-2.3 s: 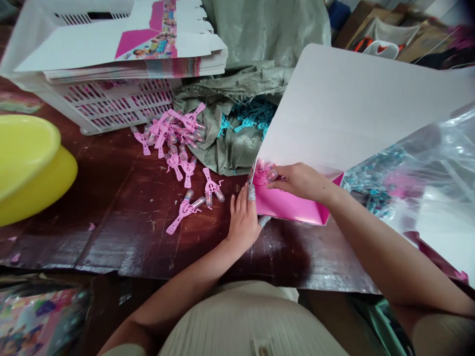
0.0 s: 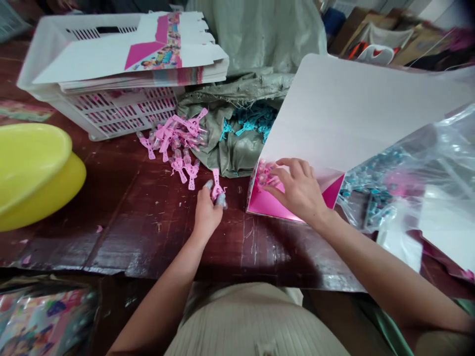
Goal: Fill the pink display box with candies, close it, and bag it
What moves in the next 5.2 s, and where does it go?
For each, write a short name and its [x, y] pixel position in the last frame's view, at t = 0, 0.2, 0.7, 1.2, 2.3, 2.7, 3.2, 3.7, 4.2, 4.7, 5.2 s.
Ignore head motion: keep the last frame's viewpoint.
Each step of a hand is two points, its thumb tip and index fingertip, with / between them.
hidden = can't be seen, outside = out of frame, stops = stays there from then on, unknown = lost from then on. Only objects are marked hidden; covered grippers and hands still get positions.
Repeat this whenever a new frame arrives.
pink candy toy: [217, 188] [233, 189] [270, 221] [269, 191] hidden hidden hidden hidden hidden hidden hidden
pink candy toy: [192, 172] [192, 172] [192, 172] [192, 172] [197, 174] [199, 176] [273, 225] [273, 203] [264, 200] [264, 200] hidden
pink candy toy: [178, 166] [178, 166] [178, 166] [178, 166] [178, 166] [178, 166] [178, 166] [178, 166] [178, 166] [181, 173] [374, 169]
left hand: [224, 196]/[215, 183] [234, 198]/[229, 191] [272, 217]/[265, 217] [263, 213]/[251, 191] [200, 186]/[193, 181] [200, 191]/[192, 180] [247, 226]/[248, 224] [260, 214]/[253, 194] [229, 204]/[225, 184] [180, 189]/[180, 180] [282, 185]/[288, 168]
right hand: [265, 186]/[269, 176] [255, 206]/[263, 179] [286, 246]/[277, 212] [268, 198]/[272, 199] [264, 196]/[269, 192] [272, 198]/[272, 179] [278, 235]/[265, 215] [270, 209]/[280, 202] [264, 206]/[271, 200] [280, 199]/[280, 179] [326, 180]/[323, 177]

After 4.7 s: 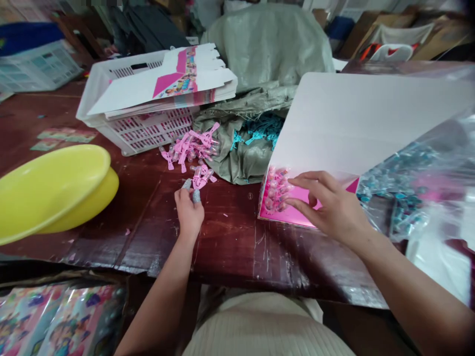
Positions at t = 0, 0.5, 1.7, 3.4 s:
pink candy toy: [197, 181] [342, 173] [295, 174] hidden
pink candy toy: [207, 173] [207, 173] [204, 165] [297, 180]
left hand: [196, 196]/[195, 187] [289, 189]/[294, 173] [206, 179]/[199, 164] [202, 174]/[198, 172]
right hand: [288, 202]/[287, 183] [333, 182]/[330, 180] [315, 170]/[318, 156] [300, 185]/[304, 183]

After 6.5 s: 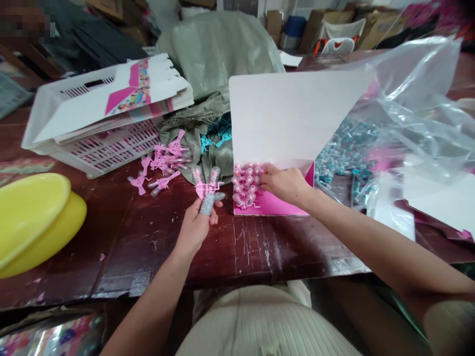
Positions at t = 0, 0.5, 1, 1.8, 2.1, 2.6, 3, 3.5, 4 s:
pink candy toy: [206, 188] [274, 183] [268, 191] [253, 189] hidden hidden hidden hidden hidden
pink candy toy: [163, 182] [163, 182] [163, 182] [168, 183] [189, 186] [236, 189] [228, 187] [306, 197] [269, 200]
left hand: [213, 200]/[218, 204] [256, 212]/[253, 196] [248, 203]/[259, 197] [169, 190]/[171, 184] [188, 182]/[187, 178] [225, 174]/[237, 167] [208, 175]/[209, 164] [241, 197]/[240, 176] [252, 204]/[256, 202]
right hand: [263, 185]/[266, 184] [278, 196]/[275, 186] [267, 199]/[267, 195] [261, 191]/[255, 172] [263, 184]/[274, 169] [273, 165]/[266, 159] [300, 171]/[281, 152] [290, 210]/[287, 193] [271, 210]/[275, 203]

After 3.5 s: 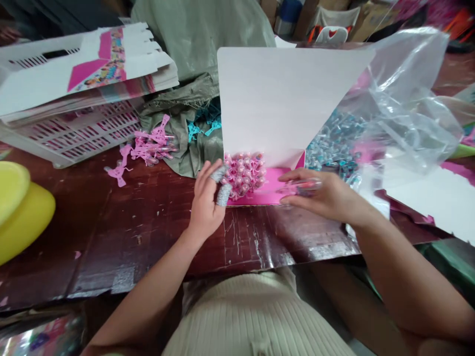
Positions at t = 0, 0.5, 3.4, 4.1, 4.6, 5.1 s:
pink candy toy: [295, 187] [259, 192] [247, 192] hidden hidden hidden
teal plastic toy holder: hidden hidden hidden [215, 206] [198, 182] [228, 236]
clear candy tube with blue cap: hidden hidden hidden [331, 200] [345, 194] [334, 197]
left hand: [229, 188]/[228, 166] [242, 195]/[245, 194] unknown
right hand: [280, 201]/[277, 183] [260, 201]/[265, 194] [324, 164]/[324, 154] [330, 203]/[330, 193] [339, 192]/[340, 185] [333, 198]/[330, 190]

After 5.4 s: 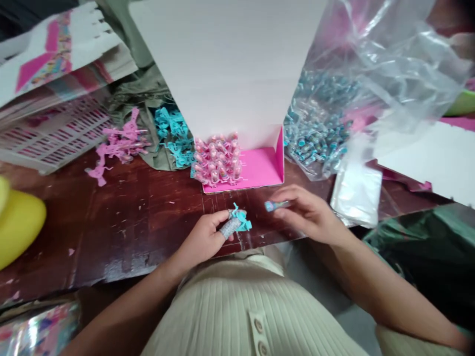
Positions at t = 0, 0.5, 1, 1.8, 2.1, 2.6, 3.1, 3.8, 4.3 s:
teal plastic toy holder: [239, 219] [260, 208] [263, 203] [262, 185] [262, 185] [257, 180] [265, 128] [242, 138] [239, 140]
clear candy tube with blue cap: [276, 205] [271, 205] [271, 197] [268, 177] [270, 176] [268, 171] [278, 121] hidden hidden
clear candy tube with blue cap: hidden hidden hidden [281, 184] [281, 187] [279, 182] [281, 125] hidden hidden
left hand: [236, 227]/[243, 229] [254, 213]/[262, 218] [257, 207]/[265, 209] [273, 197]/[270, 191] [268, 196]/[262, 198] [266, 187]/[253, 193] [231, 145]/[240, 133] [224, 152]/[236, 140] [180, 132]/[179, 128]
right hand: [283, 210]/[276, 196] [274, 212]/[265, 206] [276, 196]/[278, 200] [292, 191]/[281, 177] [285, 195]/[277, 185] [290, 183]/[283, 186] [266, 140]/[264, 133] [248, 145]/[251, 141] [246, 146]/[248, 143]

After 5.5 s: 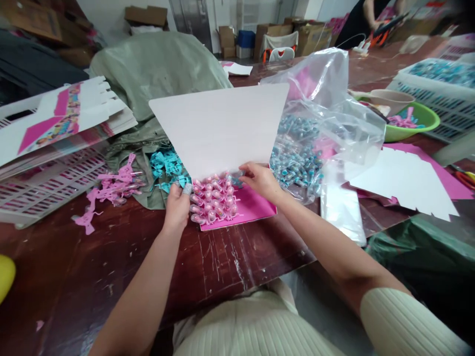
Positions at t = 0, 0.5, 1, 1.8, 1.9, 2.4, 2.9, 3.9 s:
teal plastic toy holder: [182, 183] [203, 202] [232, 229] [263, 245] [263, 241] [262, 235] [254, 228] [253, 227]
clear candy tube with blue cap: hidden hidden hidden [271, 233] [270, 230] [272, 230] [259, 217] [262, 214]
clear candy tube with blue cap: hidden hidden hidden hidden hidden hidden [294, 199] [271, 225]
right hand: [241, 178]/[240, 169] [254, 169]/[251, 157] [294, 178]/[288, 180] [280, 238]/[270, 229] [276, 235]/[269, 228] [275, 218]/[274, 217] [292, 205]/[289, 198] [278, 232]/[274, 227]

